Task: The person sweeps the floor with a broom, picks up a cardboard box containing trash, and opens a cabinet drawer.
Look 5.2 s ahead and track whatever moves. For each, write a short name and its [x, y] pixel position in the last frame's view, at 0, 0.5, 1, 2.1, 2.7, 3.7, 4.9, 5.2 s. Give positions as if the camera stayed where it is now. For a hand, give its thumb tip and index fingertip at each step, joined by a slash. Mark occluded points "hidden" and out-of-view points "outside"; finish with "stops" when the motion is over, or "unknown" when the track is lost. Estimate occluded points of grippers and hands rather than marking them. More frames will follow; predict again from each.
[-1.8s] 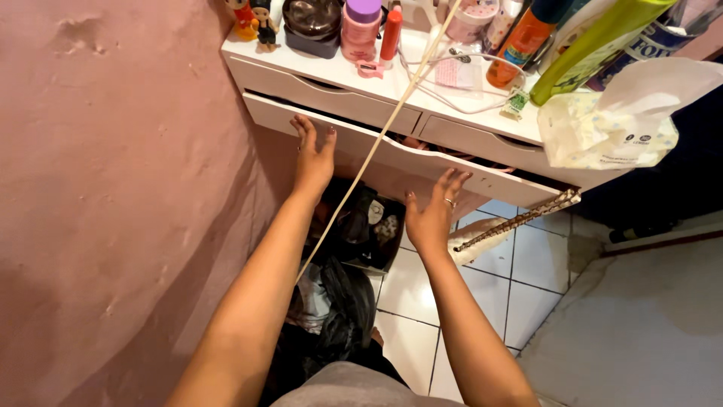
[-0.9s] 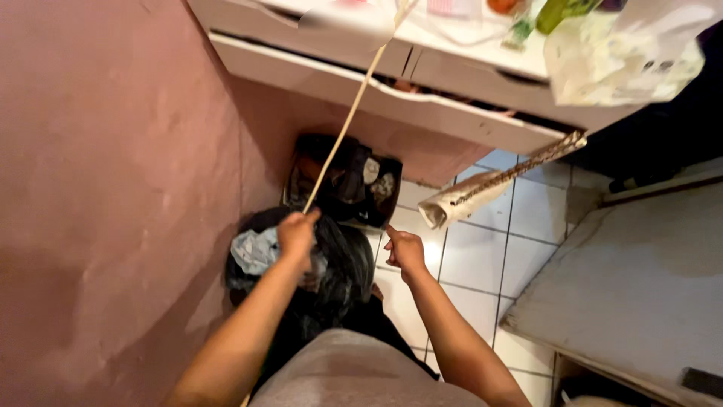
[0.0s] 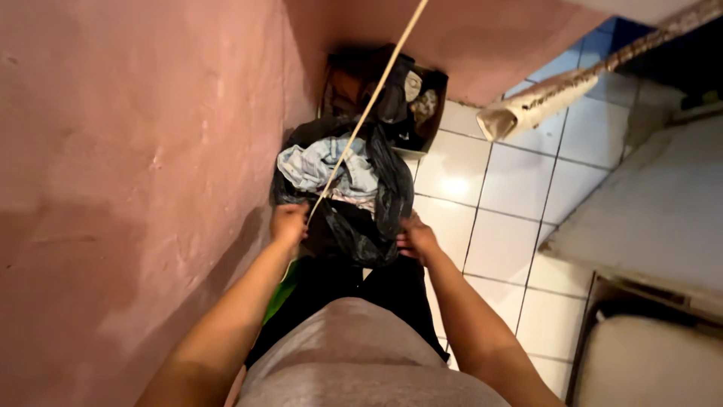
black plastic bag of clothes: [342, 198] [357, 198] [365, 199] [408, 236] [435, 273] hidden hidden hidden
worn wooden room door: [655, 215] [655, 215] [655, 215] [655, 215] [655, 215] outside outside outside
left hand: [306, 203]/[303, 210] [361, 240]/[341, 247] [304, 174]/[316, 172] [359, 243]/[326, 216] [571, 342]/[546, 313] outside outside outside/[722, 280]
right hand: [399, 221]/[400, 229] [390, 257]/[392, 248] [372, 214]/[377, 198] [454, 343]/[451, 340] [582, 384]/[569, 373] outside outside/[717, 358] outside/[716, 351]

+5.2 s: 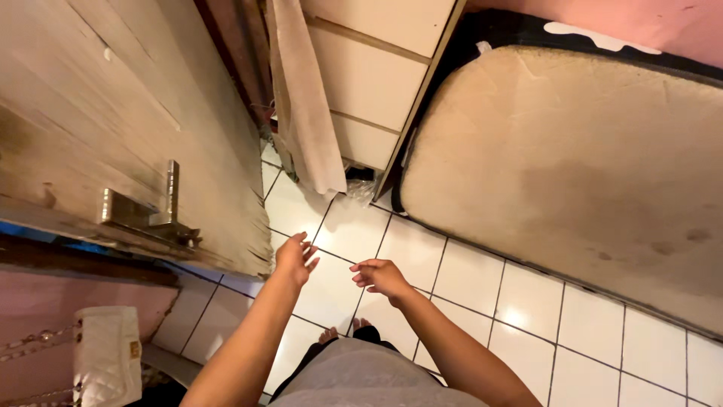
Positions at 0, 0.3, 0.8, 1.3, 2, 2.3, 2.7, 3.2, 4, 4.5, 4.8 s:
white towel: [305, 102] [305, 102] [305, 102] [305, 102] [306, 86] [308, 87] [306, 81] [269, 50] [277, 29] [285, 46] [282, 49]
small cream cabinet door: [367, 79] [367, 79] [367, 79] [367, 79] [367, 79] [367, 79] [367, 79] [367, 79] [344, 98] [376, 144] [372, 142]
left hand: [304, 234]/[305, 234] [278, 248]/[279, 249] [242, 236]/[246, 237] [232, 153]/[238, 157] [244, 106]/[246, 110] [252, 88]/[253, 92] [254, 45]/[259, 52] [223, 7]/outside outside [239, 21]/[229, 3] [233, 18]/[226, 3]
right hand: [361, 269]/[354, 272] [356, 257]/[350, 258] [307, 207]/[300, 206] [287, 51]/[285, 43] [265, 33]/[288, 19] outside [273, 43]/[283, 57] [307, 60]/[305, 60] [278, 99]/[287, 102] [326, 184]/[334, 184] [326, 185]/[337, 182]

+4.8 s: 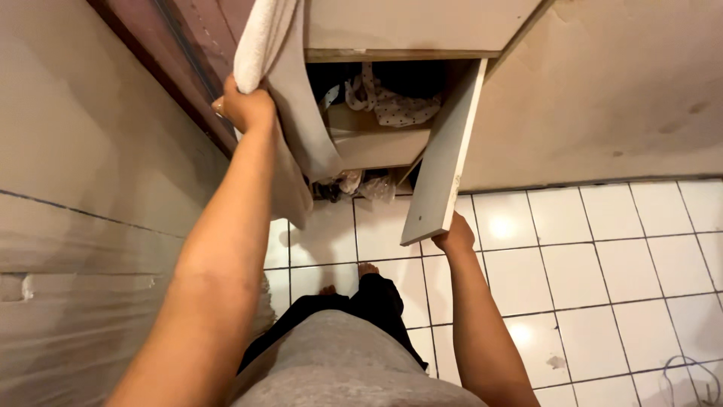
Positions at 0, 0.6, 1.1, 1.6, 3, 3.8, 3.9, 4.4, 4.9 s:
white towel: [282, 90] [274, 93] [272, 91] [268, 91] [273, 82] [281, 81] [290, 80] [326, 114] [334, 98]
small cream cabinet door: [446, 158] [444, 158] [444, 159] [440, 156] [392, 99] [401, 94] stops
left hand: [256, 88]/[238, 74] [239, 92]/[222, 62] [234, 88]/[216, 60] [228, 84]/[211, 51] [237, 104]/[229, 65] [255, 102]/[243, 73] [270, 100]/[252, 77] [340, 150]/[315, 153] [375, 238]/[369, 244]
right hand: [435, 227]/[439, 217] [431, 232]/[433, 216] [430, 234]/[431, 222] [423, 232]/[424, 216] [319, 121]/[326, 126] [317, 130]/[324, 136] [321, 158]/[322, 170] [367, 227]/[357, 231] [420, 255]/[409, 256]

